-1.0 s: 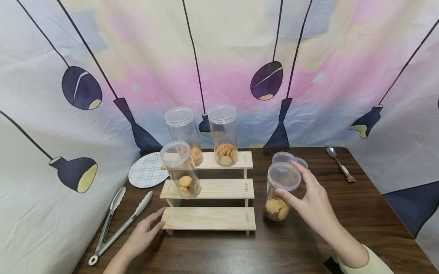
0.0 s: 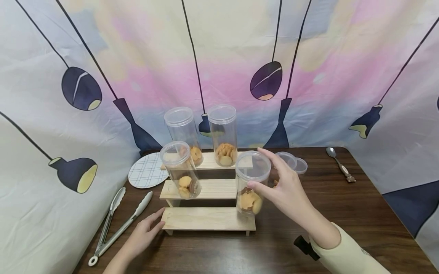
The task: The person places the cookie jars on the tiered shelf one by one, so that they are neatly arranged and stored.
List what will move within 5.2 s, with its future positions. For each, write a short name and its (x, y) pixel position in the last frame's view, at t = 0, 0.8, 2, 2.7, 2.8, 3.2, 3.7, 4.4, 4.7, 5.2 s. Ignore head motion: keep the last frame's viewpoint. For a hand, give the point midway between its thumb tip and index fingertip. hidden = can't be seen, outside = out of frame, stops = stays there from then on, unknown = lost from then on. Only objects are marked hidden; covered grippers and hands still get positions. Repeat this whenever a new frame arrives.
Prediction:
tall clear jar of pale cookies: (251, 184) (228, 171) stops
tall clear jar of swirl cookies: (286, 161) (286, 161) (286, 161) (286, 161) (286, 161) (286, 161) (286, 161) (286, 161) (286, 161) (285, 175)
right hand: (247, 167) (221, 154) (219, 150) (230, 152) (235, 152) (255, 157) (281, 160) (286, 164) (285, 165) (282, 163)

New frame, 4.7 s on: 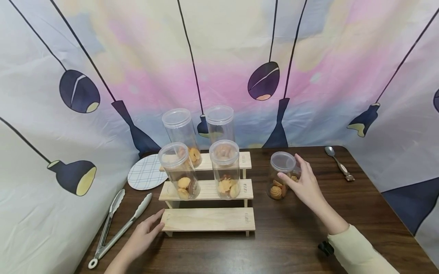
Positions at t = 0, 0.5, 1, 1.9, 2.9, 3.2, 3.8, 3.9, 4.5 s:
tall clear jar of swirl cookies: (280, 176) (280, 176) (280, 175) (278, 179) (283, 185) (279, 187) (266, 198) (265, 198) (257, 198)
right hand: (283, 164) (281, 163) (280, 163) (279, 165) (283, 173) (280, 176) (265, 186) (264, 186) (256, 186)

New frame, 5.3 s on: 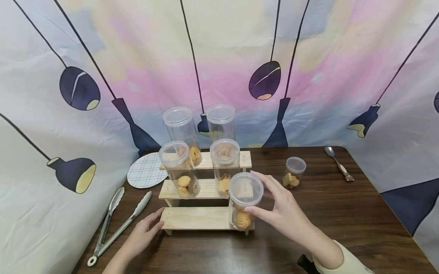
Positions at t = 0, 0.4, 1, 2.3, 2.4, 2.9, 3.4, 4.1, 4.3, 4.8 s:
tall clear jar of swirl cookies: (244, 202) (235, 204) (217, 209) (186, 208) (185, 207) (184, 205) (182, 206) stops
right hand: (242, 191) (232, 193) (212, 197) (179, 197) (178, 197) (176, 196) (173, 195) (174, 194) stops

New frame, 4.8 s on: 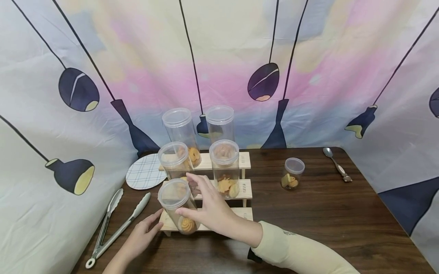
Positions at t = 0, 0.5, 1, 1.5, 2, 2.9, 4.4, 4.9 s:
right hand: (174, 193) (182, 205) (203, 228) (240, 211) (266, 180) (292, 163) (290, 166) (286, 169)

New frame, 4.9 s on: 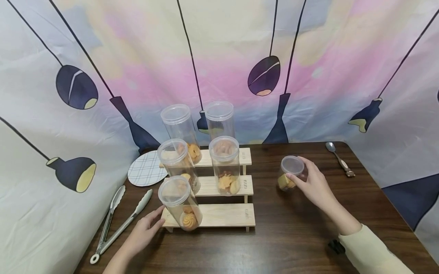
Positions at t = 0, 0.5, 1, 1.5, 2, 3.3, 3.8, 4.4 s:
small clear cookie jar: (289, 174) (286, 179) (277, 188) (264, 197) (249, 201) (230, 206) stops
right hand: (288, 166) (284, 172) (272, 182) (260, 192) (245, 196) (224, 200) stops

